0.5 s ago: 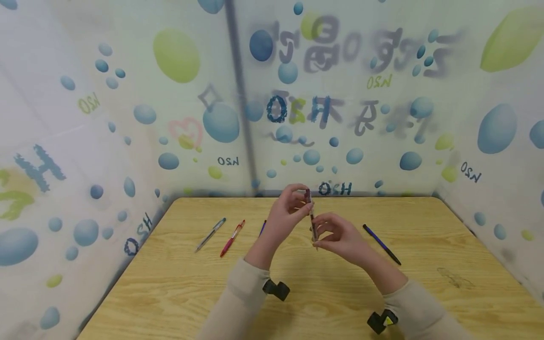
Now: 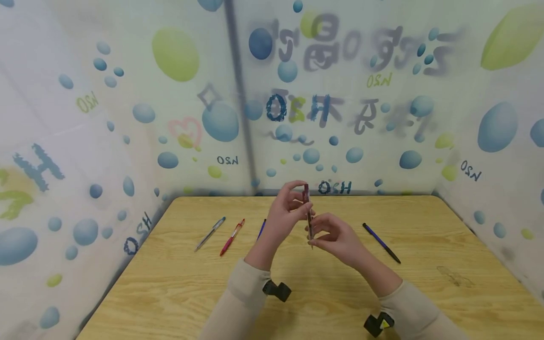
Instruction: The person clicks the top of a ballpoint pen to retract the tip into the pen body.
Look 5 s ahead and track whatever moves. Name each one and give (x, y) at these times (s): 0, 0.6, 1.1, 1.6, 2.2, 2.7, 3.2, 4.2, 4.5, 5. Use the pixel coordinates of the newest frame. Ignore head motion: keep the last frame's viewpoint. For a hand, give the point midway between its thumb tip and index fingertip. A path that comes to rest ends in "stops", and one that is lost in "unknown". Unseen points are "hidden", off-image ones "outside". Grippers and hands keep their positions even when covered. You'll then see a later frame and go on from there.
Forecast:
clear ballpoint pen with dark maroon top: (309, 216) (307, 215) (306, 216) (306, 217) (306, 215) (316, 210) (344, 208) (392, 219) (398, 226) (404, 232)
left hand: (305, 193) (303, 192) (302, 192) (303, 194) (302, 192) (299, 192) (280, 200) (245, 223) (237, 226) (230, 233)
right hand: (307, 233) (306, 235) (305, 234) (304, 236) (305, 237) (316, 232) (339, 226) (390, 230) (398, 236) (405, 241)

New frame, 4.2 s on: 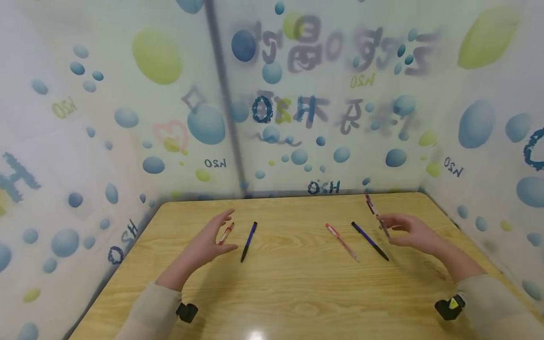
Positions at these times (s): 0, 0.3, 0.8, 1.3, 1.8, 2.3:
clear ballpoint pen with dark maroon top: (378, 217) (384, 224) (391, 230) (396, 232) stops
left hand: (232, 227) (224, 230) (218, 237) (215, 240) (213, 241) (219, 241)
right hand: (377, 228) (385, 234) (392, 238) (396, 242) (393, 245) (393, 240)

